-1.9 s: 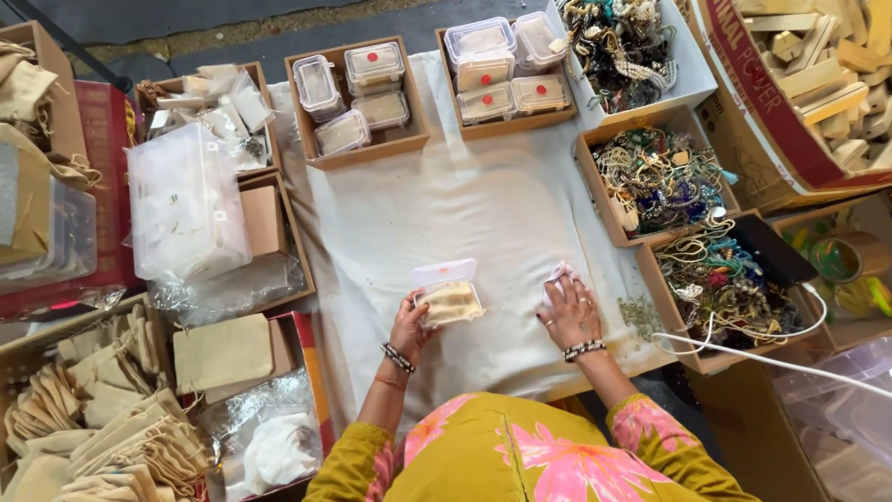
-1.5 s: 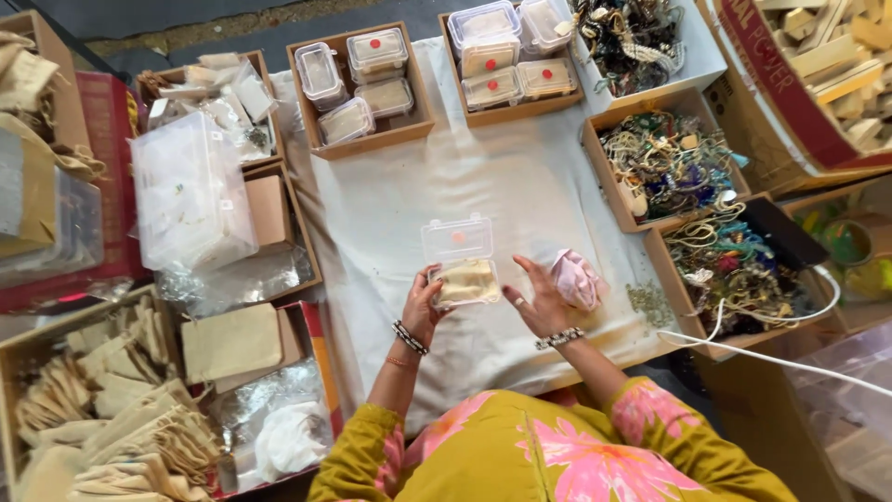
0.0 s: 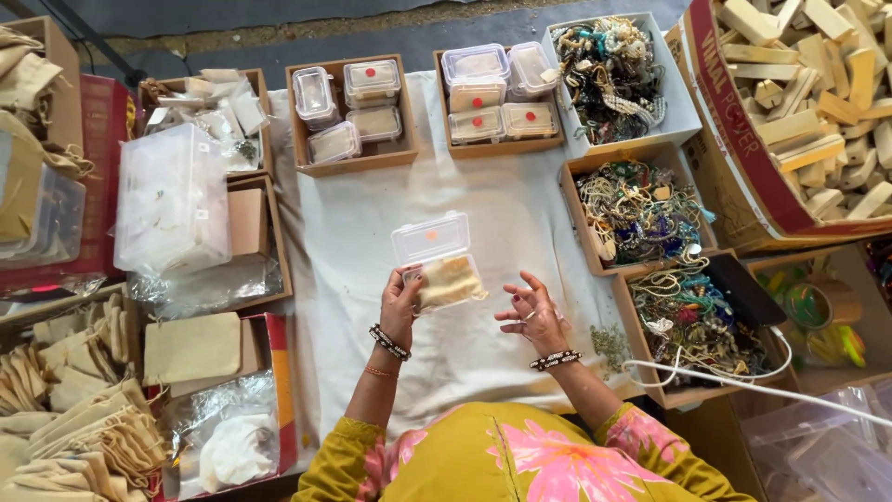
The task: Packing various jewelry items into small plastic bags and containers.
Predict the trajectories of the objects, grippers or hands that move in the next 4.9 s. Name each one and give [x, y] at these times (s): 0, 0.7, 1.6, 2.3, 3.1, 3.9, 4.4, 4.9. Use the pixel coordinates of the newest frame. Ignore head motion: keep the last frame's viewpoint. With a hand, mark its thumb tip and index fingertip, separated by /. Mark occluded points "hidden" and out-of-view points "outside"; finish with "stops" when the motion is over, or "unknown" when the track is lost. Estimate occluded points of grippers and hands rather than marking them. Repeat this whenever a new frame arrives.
small clear plastic box with red dot and beige pouch inside: [446, 279] [442, 307] [448, 304] [442, 306] [471, 297] [487, 316] [510, 252] [497, 259]
left hand: [419, 277]/[422, 269] [419, 309]/[419, 294] [419, 296]/[425, 288] [395, 285]/[420, 279] [421, 290]/[440, 278] [461, 291]/[473, 296] [454, 293]/[457, 280] [456, 287]/[457, 272]
right hand: [516, 297]/[523, 275] [477, 318]/[481, 303] [505, 280]/[499, 267] [468, 345]/[479, 277] [510, 303]/[500, 300] [508, 309]/[501, 290] [544, 249]/[532, 242] [528, 264]/[524, 247]

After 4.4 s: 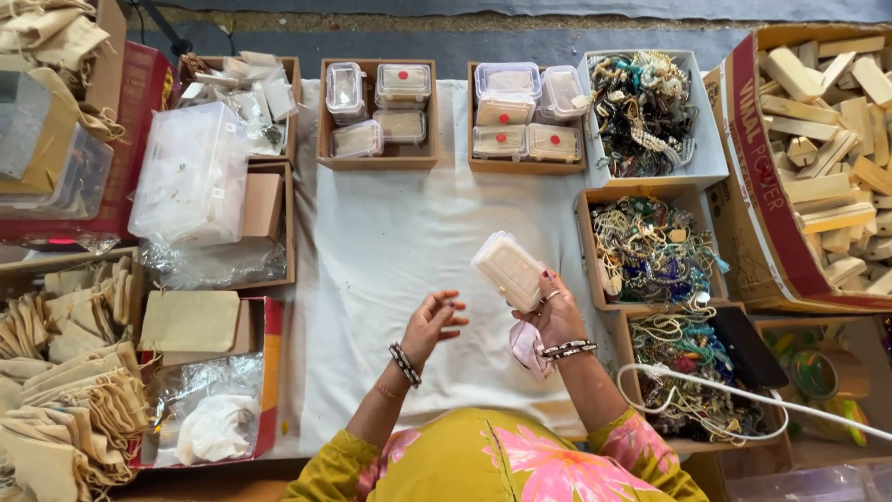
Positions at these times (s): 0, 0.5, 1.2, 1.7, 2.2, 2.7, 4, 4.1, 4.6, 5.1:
small clear plastic box with red dot and beige pouch inside: [510, 272] [494, 277] [463, 300] [447, 305] [450, 306] [462, 309] [457, 309] [456, 308] [452, 302] [495, 328]
left hand: [448, 303]/[454, 291] [449, 298]/[453, 283] [466, 308]/[442, 276] [440, 317]/[454, 281] [445, 315]/[454, 274] [463, 328]/[463, 286] [439, 306]/[453, 279] [424, 300]/[452, 278] [418, 295]/[457, 281] [468, 326]/[469, 292]
right hand: [544, 274]/[533, 265] [524, 287]/[523, 269] [496, 325]/[493, 314] [540, 297]/[530, 291] [536, 335]/[544, 319] [491, 319]/[497, 312] [520, 320]/[558, 286] [539, 303]/[563, 274] [462, 356]/[469, 319] [537, 327]/[522, 308]

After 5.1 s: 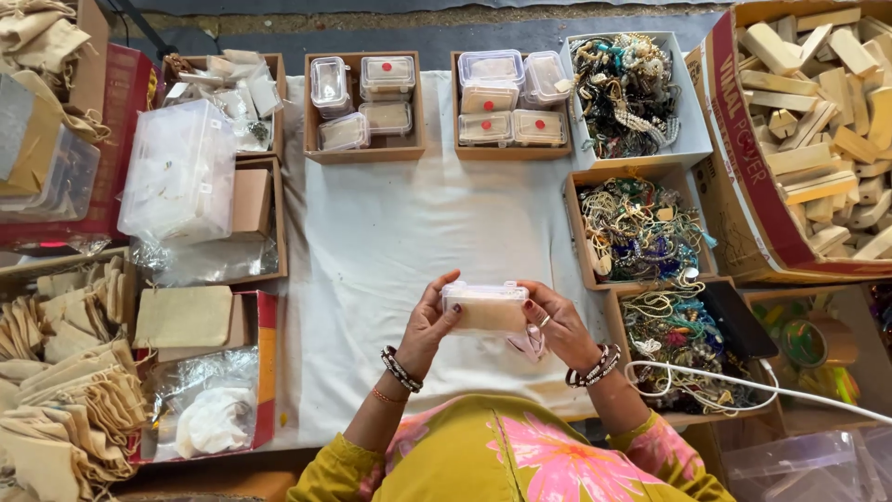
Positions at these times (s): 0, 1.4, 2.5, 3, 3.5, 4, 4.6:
small clear plastic box with red dot and beige pouch inside: [485, 307] [487, 335] [418, 259] [410, 275] [410, 269] [421, 164] [387, 97]
crumpled pink cloth: [530, 340] hidden [509, 322] [505, 316] [467, 266] [470, 250] [475, 254]
left hand: [458, 306]/[458, 274] [467, 330]/[467, 307] [411, 285]/[413, 261] [410, 312]/[391, 270] [413, 294]/[389, 255] [408, 189]/[404, 142] [376, 124]/[375, 83]
right hand: [526, 303]/[511, 287] [511, 319]/[497, 301] [498, 319]/[509, 292] [505, 306]/[502, 293] [457, 282]/[461, 252] [460, 269]/[463, 242] [461, 268]/[464, 242]

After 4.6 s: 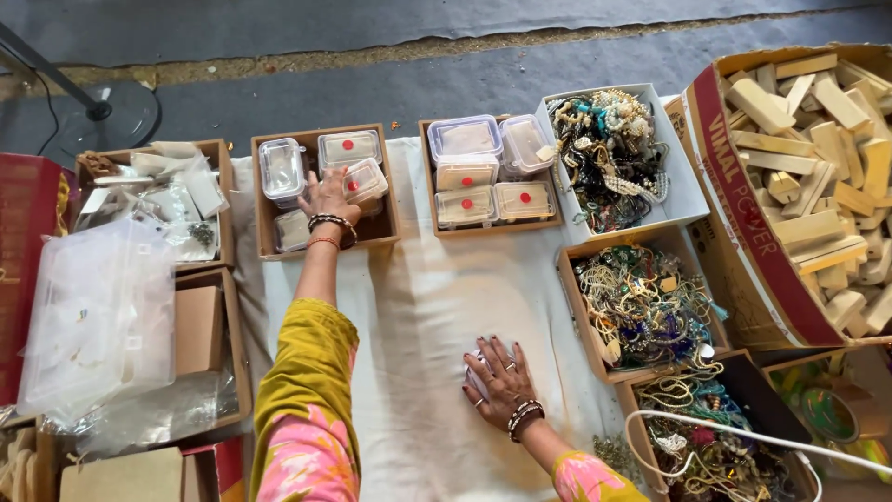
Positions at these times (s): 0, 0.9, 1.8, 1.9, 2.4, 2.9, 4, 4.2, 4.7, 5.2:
crumpled pink cloth: [484, 375] [487, 367] [506, 412] [516, 411] stops
turquoise bead necklace: [709, 399] [709, 399] [709, 399] [709, 399] hidden hidden [683, 388] [685, 391] [686, 416] [564, 473]
left hand: [351, 215]/[345, 169] [428, 437]/[419, 400] [438, 442]/[430, 408] [439, 442]/[430, 408] [430, 430]/[422, 402] [432, 433]/[423, 406] [434, 433]/[424, 406] [432, 433]/[423, 406] [437, 426]/[426, 400] [562, 494]/[574, 474]
right hand: [467, 386]/[468, 354] [472, 383]/[472, 353] [493, 447]/[488, 406] [511, 446]/[514, 407] [711, 428]/[726, 414] [718, 413]/[718, 415] [717, 417]/[724, 396] [720, 417]/[731, 415] [750, 450]/[752, 438] [604, 492]/[595, 462]

